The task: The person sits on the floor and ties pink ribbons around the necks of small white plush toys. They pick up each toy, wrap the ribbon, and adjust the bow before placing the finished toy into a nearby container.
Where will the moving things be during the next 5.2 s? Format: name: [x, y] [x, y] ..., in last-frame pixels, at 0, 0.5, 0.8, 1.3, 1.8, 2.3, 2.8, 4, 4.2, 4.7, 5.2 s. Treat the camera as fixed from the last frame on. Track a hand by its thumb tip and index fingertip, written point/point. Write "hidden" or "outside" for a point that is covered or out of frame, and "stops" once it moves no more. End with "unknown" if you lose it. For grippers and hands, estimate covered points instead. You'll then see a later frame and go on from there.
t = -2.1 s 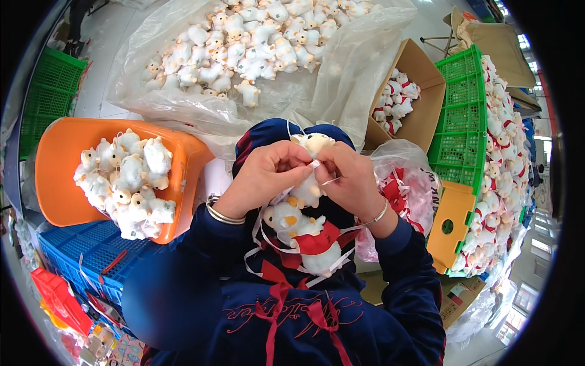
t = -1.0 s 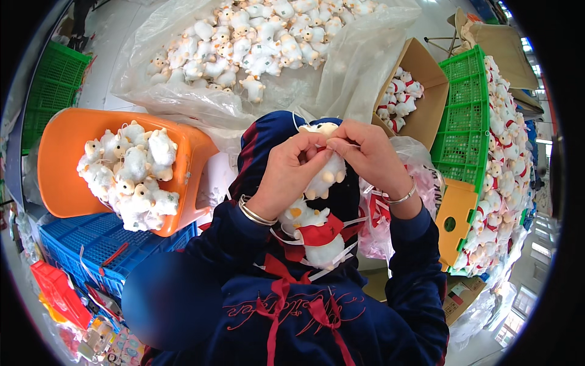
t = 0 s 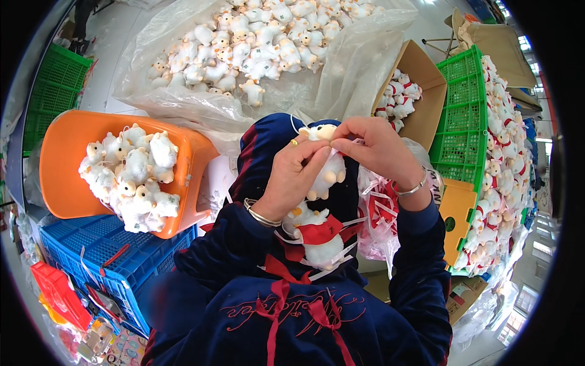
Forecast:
pink ribbon: [332, 146] [334, 148] [329, 148] [336, 149] [348, 145] [347, 140] [338, 150] [338, 147] [338, 147] [337, 159] [336, 158]
left hand: [327, 151]/[331, 143] [327, 157]/[332, 149] [326, 152]/[328, 147] [324, 155]/[320, 156] [325, 159]/[321, 160] [321, 159]/[317, 157] [325, 157]/[321, 156] [329, 157]/[326, 155] stops
right hand: [336, 144]/[337, 142] [335, 143]/[338, 142] [327, 144]/[331, 142] [351, 114]/[356, 125] [421, 118]/[410, 136] [343, 143]/[337, 139] [339, 162]/[334, 161] [350, 133]/[344, 144] [349, 136]/[344, 137] [340, 170]/[343, 167] [344, 157]/[347, 158]

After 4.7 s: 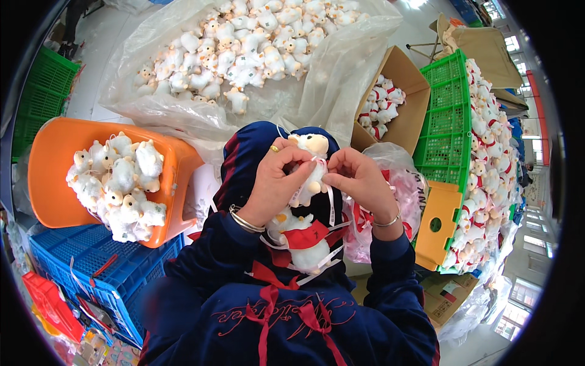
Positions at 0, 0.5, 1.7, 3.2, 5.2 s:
right hand: [324, 177]/[327, 174] [328, 164]/[331, 164] [323, 161]/[322, 155] [325, 154]/[325, 152] [323, 166]/[324, 160]

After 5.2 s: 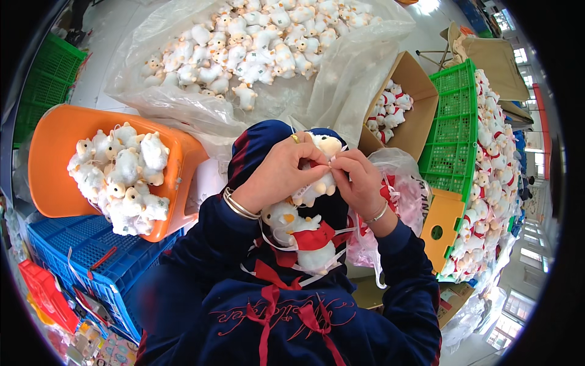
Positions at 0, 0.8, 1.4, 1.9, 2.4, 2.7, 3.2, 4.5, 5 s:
pink ribbon: [331, 162] [331, 162] [330, 165] [328, 163] [330, 162] [329, 163] [327, 166] [315, 172] [312, 172]
left hand: [323, 170]/[323, 166] [318, 169]/[322, 160] [318, 168]/[315, 164] [313, 167]/[309, 164] [314, 167]/[311, 164] [311, 165]/[308, 163] [314, 160]/[305, 163] [307, 166]/[297, 173] [307, 165]/[299, 169]
right hand: [332, 168]/[334, 163] [330, 167]/[335, 164] [333, 170]/[335, 160] [329, 169]/[338, 156] [330, 168]/[339, 154] [332, 169]/[343, 154] [371, 165]/[347, 152] [319, 176]/[322, 171] [318, 171]/[323, 169]

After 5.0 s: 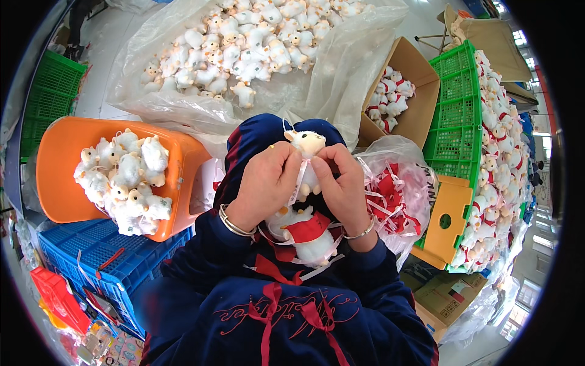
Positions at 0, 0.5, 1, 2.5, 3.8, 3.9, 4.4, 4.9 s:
white plush goat toy: [306, 165] [308, 165] [307, 168] [290, 178] [301, 174] stops
pink ribbon: [306, 163] [309, 163] [309, 163] [291, 183] [304, 179] stops
left hand: [300, 156]/[293, 161] [300, 157]/[298, 165] [290, 159]/[295, 157] [281, 183]/[277, 185] [294, 177]/[295, 180] [296, 181]/[296, 182] [297, 180]/[295, 183] [291, 174]/[293, 177]
right hand: [312, 162]/[318, 160] [320, 159]/[320, 166] [325, 157]/[320, 164] [301, 190]/[303, 181] [314, 180]/[317, 185] [315, 183]/[318, 187] [310, 192]/[313, 192] [314, 184]/[318, 184]

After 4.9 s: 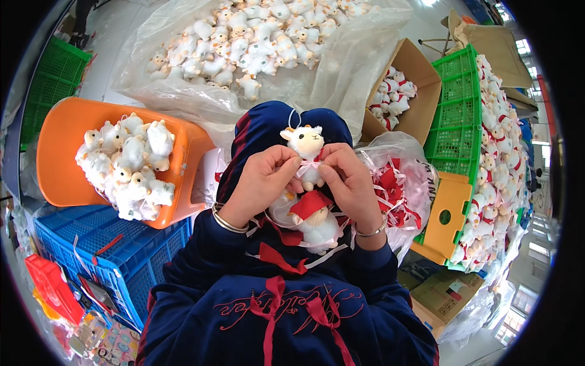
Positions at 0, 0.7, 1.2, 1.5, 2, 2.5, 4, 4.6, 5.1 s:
white plush goat toy: [307, 157] [304, 158] [301, 157] [301, 157] [301, 158] [302, 157] [306, 145] stops
pink ribbon: [309, 165] [305, 161] [303, 159] [301, 159] [301, 161] [302, 158] [304, 142] stops
left hand: [298, 159]/[301, 163] [295, 159]/[293, 164] [298, 161]/[293, 162] [290, 160]/[292, 159] [290, 158]/[293, 163] [292, 157]/[293, 160] [303, 145]/[304, 146] [303, 146]/[303, 147] [303, 148]/[299, 150]
right hand: [321, 170]/[325, 170] [321, 155]/[318, 158] [316, 158]/[314, 160] [322, 155]/[318, 160] [316, 161]/[316, 163] [314, 162]/[318, 161] [311, 145]/[312, 141] stops

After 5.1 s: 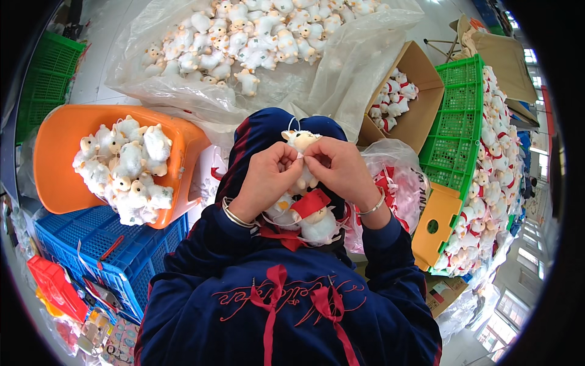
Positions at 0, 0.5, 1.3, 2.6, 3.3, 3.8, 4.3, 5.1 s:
white plush goat toy: [302, 160] [300, 160] [302, 162] [304, 165] [305, 168] [303, 168] [298, 165] [444, 108]
pink ribbon: [301, 156] [296, 160] [297, 160] [306, 167] [307, 170] [306, 171] [300, 166] [450, 113]
left hand: [300, 161]/[296, 162] [294, 163]/[292, 162] [296, 162]/[297, 163] [297, 166]/[294, 168] [299, 171]/[296, 174] [294, 173]/[291, 174] [294, 179]/[284, 168] [282, 165]/[281, 149]
right hand: [308, 161]/[309, 159] [300, 170]/[301, 164] [308, 166]/[308, 158] [317, 168]/[318, 168] [318, 164]/[321, 162] [320, 169]/[322, 169] [302, 192]/[315, 161] [437, 144]/[454, 138]

